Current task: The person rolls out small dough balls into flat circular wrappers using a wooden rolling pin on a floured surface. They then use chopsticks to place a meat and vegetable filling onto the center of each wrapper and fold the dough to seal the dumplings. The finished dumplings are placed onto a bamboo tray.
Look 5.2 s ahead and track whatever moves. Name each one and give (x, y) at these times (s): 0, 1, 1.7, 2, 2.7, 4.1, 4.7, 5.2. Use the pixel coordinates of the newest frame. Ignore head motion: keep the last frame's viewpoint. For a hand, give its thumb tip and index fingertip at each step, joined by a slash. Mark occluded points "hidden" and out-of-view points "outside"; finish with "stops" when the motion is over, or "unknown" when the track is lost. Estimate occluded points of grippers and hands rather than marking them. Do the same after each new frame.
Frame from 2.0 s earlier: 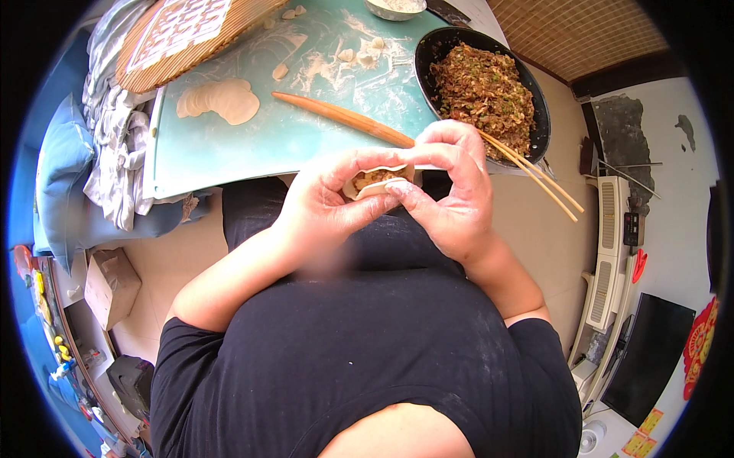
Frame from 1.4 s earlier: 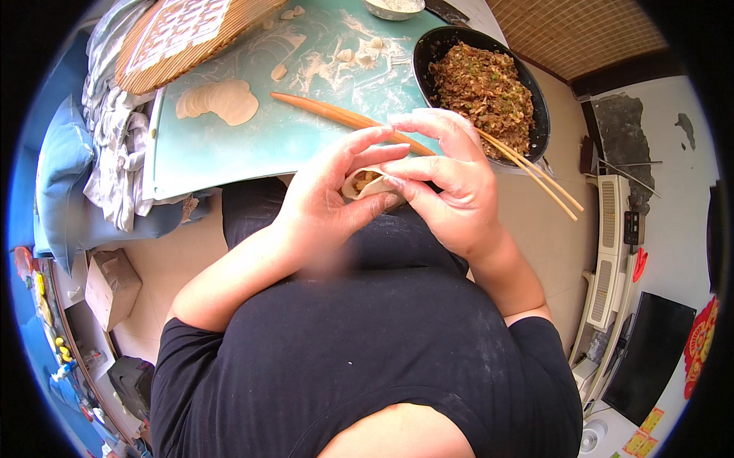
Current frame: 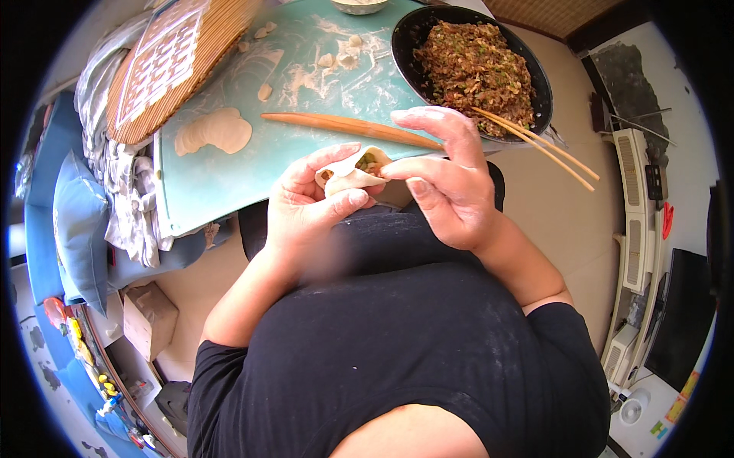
folded dumpling: (353, 172) (347, 167) (340, 166) (339, 167) (348, 173) (351, 182) (355, 188) (362, 176)
left hand: (358, 194)/(350, 144) (358, 192)/(340, 142) (355, 186)/(333, 143) (357, 186)/(332, 144) (360, 195)/(345, 149) (365, 198)/(356, 157) (377, 206)/(371, 167) (371, 195)/(363, 153)
right hand: (407, 177)/(395, 167) (385, 181)/(380, 157) (371, 175)/(369, 155) (370, 174)/(372, 161) (384, 156)/(374, 138) (369, 185)/(359, 158) (375, 180)/(365, 166) (382, 166)/(371, 144)

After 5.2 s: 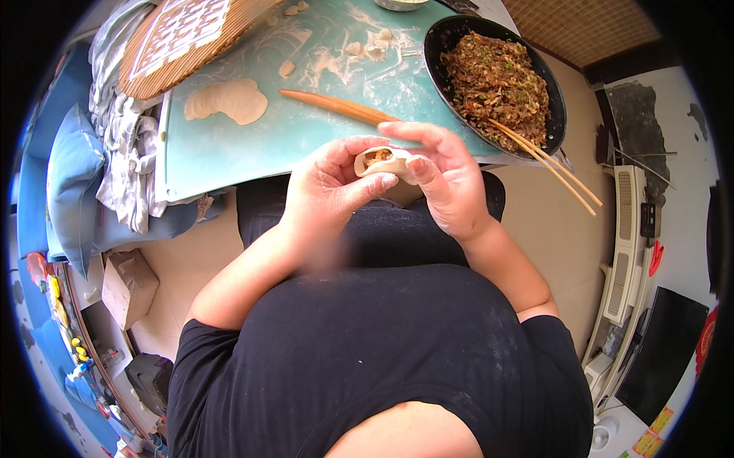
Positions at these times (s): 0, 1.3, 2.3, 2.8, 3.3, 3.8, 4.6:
folded dumpling: (384, 164) (402, 152) (407, 152) (404, 159) (401, 165) (401, 168) (395, 168)
left hand: (391, 184)/(387, 142) (372, 159)/(374, 150) (384, 160)/(386, 144) (380, 160)/(390, 137) (379, 165)/(384, 156) (385, 167)/(386, 156) (383, 171)/(385, 153)
right hand: (408, 157)/(400, 134) (401, 169)/(411, 138) (395, 167)/(406, 138) (395, 175)/(403, 144) (390, 179)/(398, 149) (389, 180)/(397, 151) (390, 182)/(400, 142)

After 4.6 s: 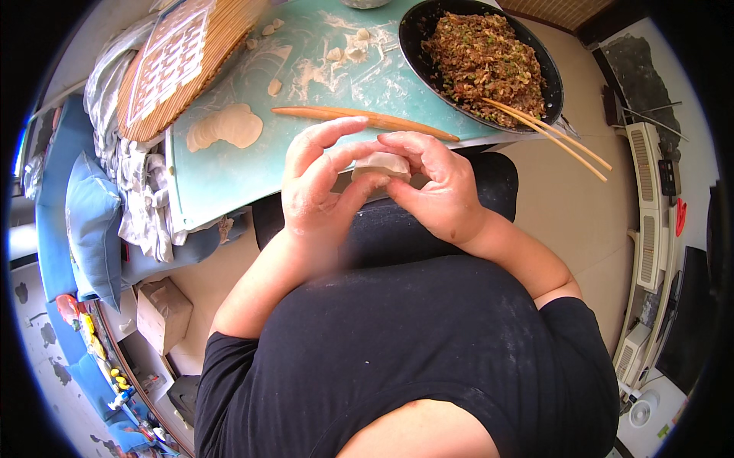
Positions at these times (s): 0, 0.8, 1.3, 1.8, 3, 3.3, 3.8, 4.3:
folded dumpling: (383, 167) (387, 155) (390, 147) (381, 145) (357, 146) (352, 142) stops
left hand: (373, 171)/(368, 155) (363, 160)/(356, 150) (366, 159)/(355, 152) (375, 163)/(370, 122) (354, 151)/(350, 123) (351, 148)/(343, 121) (353, 148)/(335, 122) (356, 159)/(329, 116)
right hand: (381, 181)/(383, 141) (385, 170)/(390, 130) (390, 162)/(395, 120) (383, 157)/(386, 128) (379, 142)/(397, 150) (375, 142)/(394, 154) (380, 142)/(388, 154) (384, 156)/(394, 164)

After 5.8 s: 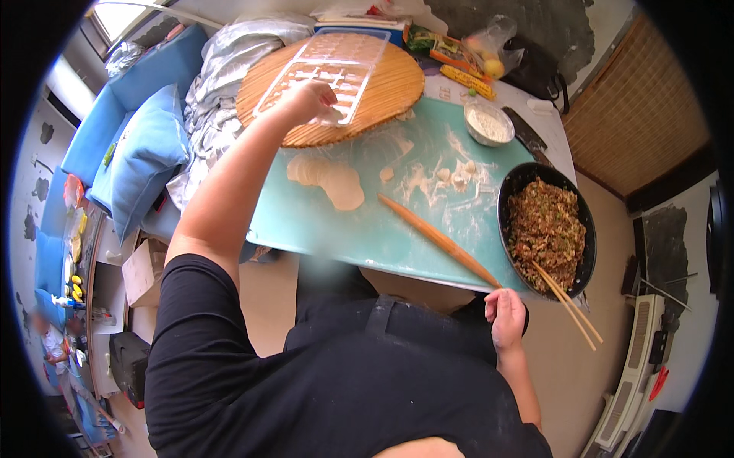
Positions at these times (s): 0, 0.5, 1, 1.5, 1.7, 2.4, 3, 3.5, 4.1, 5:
folded dumpling: (327, 114) (332, 118) (335, 115) (344, 114) (348, 114) stops
round dough wrapper: (344, 188) (344, 188) (344, 188) (344, 188) (344, 188) (344, 188) (344, 188) (343, 190) (395, 210) (479, 266)
pair of wooden chopsticks: (568, 302) (568, 302) (568, 302) (568, 302) (568, 302) (568, 302) (568, 302) (568, 302) (575, 291) (564, 281)
left hand: (328, 112)/(332, 102) (328, 113)/(329, 104) (330, 110)/(331, 105) (335, 112)/(334, 104) (346, 116)/(345, 106) (354, 111)/(352, 102) (341, 187)/(340, 180) (337, 186)/(332, 180) (370, 197)/(378, 190) (465, 261)/(474, 252)
right hand: (503, 290)/(488, 302) (505, 291)/(488, 303) (503, 290)/(488, 302) (502, 291)/(488, 303) (502, 292)/(487, 303) (507, 291)/(491, 302) (560, 322)/(545, 326) (583, 316)/(591, 311) (567, 273)/(563, 274) (558, 265)/(550, 263)

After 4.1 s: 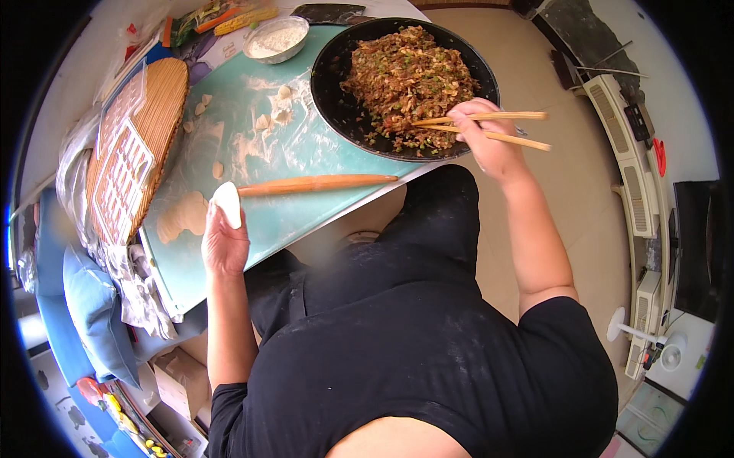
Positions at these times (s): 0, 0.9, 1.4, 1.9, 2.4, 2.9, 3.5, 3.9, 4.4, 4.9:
round dough wrapper: (228, 205) (326, 195) (349, 168) (335, 157) (318, 165) (344, 179) (356, 172) (358, 168) (349, 169) (343, 173)
pair of wooden chopsticks: (482, 127) (460, 124) (459, 138) (406, 210) (434, 187) (457, 131) (457, 145) (467, 153) (460, 190) (453, 177)
left hand: (212, 209)/(215, 196) (319, 194)/(331, 173) (332, 164)/(346, 151) (308, 156)/(331, 138) (287, 165)/(318, 143) (312, 171)/(349, 159) (324, 163)/(360, 152) (326, 159)/(362, 147) (316, 160)/(350, 147) (310, 164)/(346, 148)
right hand: (455, 113)/(454, 117) (440, 112)/(431, 116) (455, 119)/(438, 120) (400, 207)/(391, 196) (457, 190)/(434, 179) (442, 117)/(432, 114) (446, 128)/(433, 131) (481, 138)/(460, 136) (472, 183)/(454, 175) (474, 169)/(460, 163)

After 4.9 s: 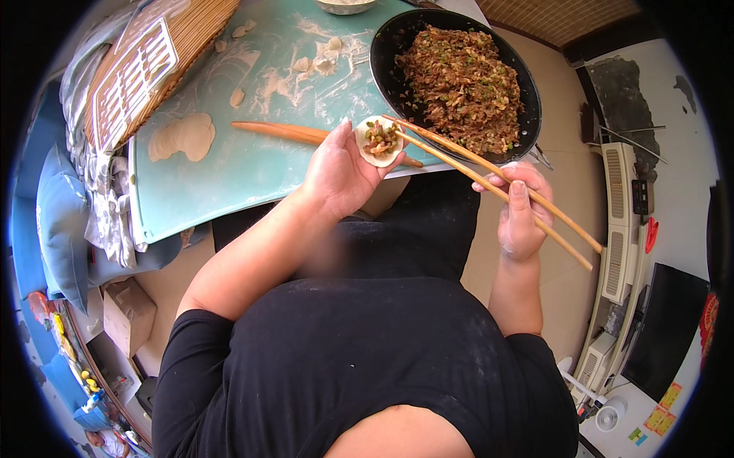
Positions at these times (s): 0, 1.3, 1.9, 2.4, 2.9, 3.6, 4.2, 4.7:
round dough wrapper: (378, 141) (376, 148) (363, 152) (357, 154) (358, 163) (353, 161) (374, 172) (363, 186)
pair of wooden chopsticks: (493, 183) (492, 171) (482, 161) (475, 158) (467, 146) (521, 166) (520, 174) (520, 174)
left hand: (346, 120)/(388, 118) (335, 120)/(389, 121) (321, 125)/(376, 126) (316, 126)/(371, 126) (316, 131)/(374, 133) (315, 135)/(368, 137) (333, 139)/(393, 147) (347, 158)/(379, 160)
right hand: (516, 183)/(505, 172) (562, 169)/(531, 160) (551, 152)/(520, 145) (541, 134)/(513, 136) (529, 125)/(505, 129) (519, 148)/(518, 156) (392, 209)/(385, 196) (379, 211)/(373, 209)

